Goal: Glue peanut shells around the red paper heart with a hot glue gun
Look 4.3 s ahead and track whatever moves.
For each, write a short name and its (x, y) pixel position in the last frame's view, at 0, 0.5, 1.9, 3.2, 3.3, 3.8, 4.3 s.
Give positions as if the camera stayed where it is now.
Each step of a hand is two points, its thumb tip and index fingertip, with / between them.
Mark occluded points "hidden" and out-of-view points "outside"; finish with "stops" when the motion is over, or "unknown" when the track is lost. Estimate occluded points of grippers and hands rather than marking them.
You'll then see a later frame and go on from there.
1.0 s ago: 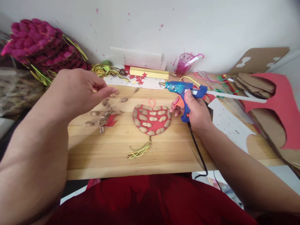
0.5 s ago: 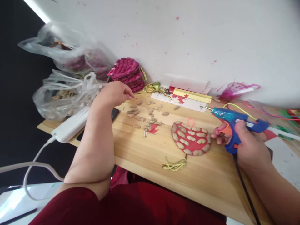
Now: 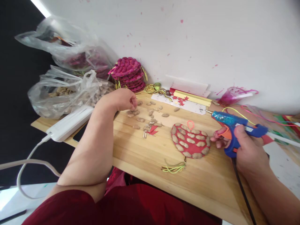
left hand: (132, 109)/(134, 108) (139, 119)/(144, 120) (142, 114)/(142, 117) (197, 146)/(187, 144) (197, 145)/(186, 146) (186, 134)/(175, 135) (190, 126)/(178, 132)
right hand: (231, 123)/(224, 135) (231, 123)/(224, 135) (234, 121)/(221, 135) (239, 120)/(219, 133) (238, 120)/(219, 133) (241, 120)/(218, 133) (243, 122)/(221, 134)

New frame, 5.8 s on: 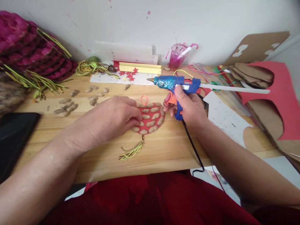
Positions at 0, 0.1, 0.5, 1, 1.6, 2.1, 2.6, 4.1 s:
blue hot glue gun: (176, 86) (176, 86) (176, 87) (179, 86) (182, 96) (180, 99) stops
peanut shell: (141, 124) (141, 124) (141, 124) (143, 120) (135, 91) (134, 91) (135, 92) (136, 93)
left hand: (139, 118)/(139, 122) (140, 119)/(140, 123) (140, 119)/(138, 124) (139, 118)/(139, 121) (136, 92)/(132, 97) stops
right hand: (175, 82)/(168, 103) (175, 82)/(169, 103) (174, 82)/(167, 101) (178, 84)/(169, 102) (182, 103)/(169, 115) (178, 104)/(171, 118) (178, 104)/(168, 116) (175, 104)/(170, 118)

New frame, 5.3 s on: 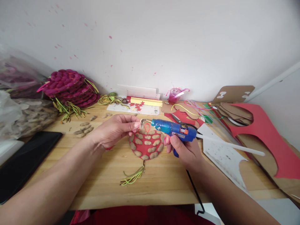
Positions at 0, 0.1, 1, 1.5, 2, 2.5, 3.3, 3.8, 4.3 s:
blue hot glue gun: (174, 131) (176, 129) (171, 135) (171, 135) (172, 134) (171, 134) (173, 125) (169, 126) (169, 126)
peanut shell: (142, 124) (141, 122) (140, 120) (140, 119) (140, 119) (139, 119) (145, 144) (143, 148) hidden
left hand: (143, 125)/(140, 126) (142, 124)/(138, 126) (141, 122)/(138, 123) (142, 122)/(137, 123) (141, 122)/(137, 124) (141, 121)/(136, 124) (140, 139)/(141, 142) (141, 144)/(141, 148) unknown
right hand: (171, 135)/(169, 144) (172, 135)/(169, 143) (167, 141)/(168, 150) (168, 141)/(169, 152) (168, 140)/(168, 151) (168, 140)/(169, 152) (168, 126)/(165, 137) (159, 131)/(162, 138) (159, 131)/(161, 139)

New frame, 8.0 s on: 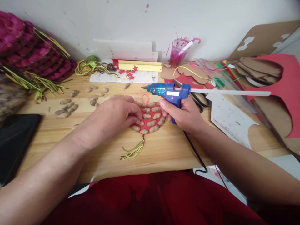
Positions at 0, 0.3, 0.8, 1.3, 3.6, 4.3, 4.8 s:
blue hot glue gun: (170, 93) (170, 93) (169, 93) (169, 93) (170, 91) (190, 88) (185, 95)
peanut shell: (151, 123) (151, 123) (151, 123) (151, 123) (153, 123) (137, 87) (134, 88)
left hand: (138, 117)/(140, 122) (138, 117)/(140, 122) (138, 117)/(139, 123) (138, 117)/(140, 122) (151, 122)/(154, 119) (137, 90)/(134, 95) (135, 89)/(134, 95)
right hand: (158, 100)/(160, 106) (158, 100)/(162, 110) (158, 101)/(162, 110) (157, 101)/(159, 107) (157, 97)/(162, 107) (182, 95)/(173, 108) (178, 102)/(172, 114)

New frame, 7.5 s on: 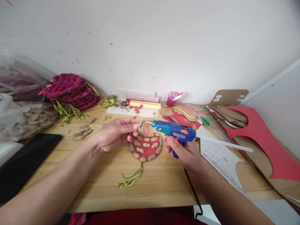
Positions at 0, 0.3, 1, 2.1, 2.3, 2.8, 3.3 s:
blue hot glue gun: (174, 131) (174, 131) (170, 137) (171, 136) (171, 136) (171, 134) (169, 126)
peanut shell: (141, 125) (140, 122) (141, 121) (140, 120) (140, 120) (140, 120) (152, 148)
left hand: (142, 127)/(141, 127) (140, 125)/(138, 125) (140, 124)/(137, 126) (139, 123)/(137, 125) (140, 123)/(137, 125) (141, 123)/(138, 125) (149, 150)/(153, 151)
right hand: (168, 137)/(167, 146) (167, 137)/(166, 146) (163, 144)/(164, 153) (163, 143)/(165, 151) (164, 143)/(166, 152) (164, 138)/(165, 147) (164, 127)/(163, 137)

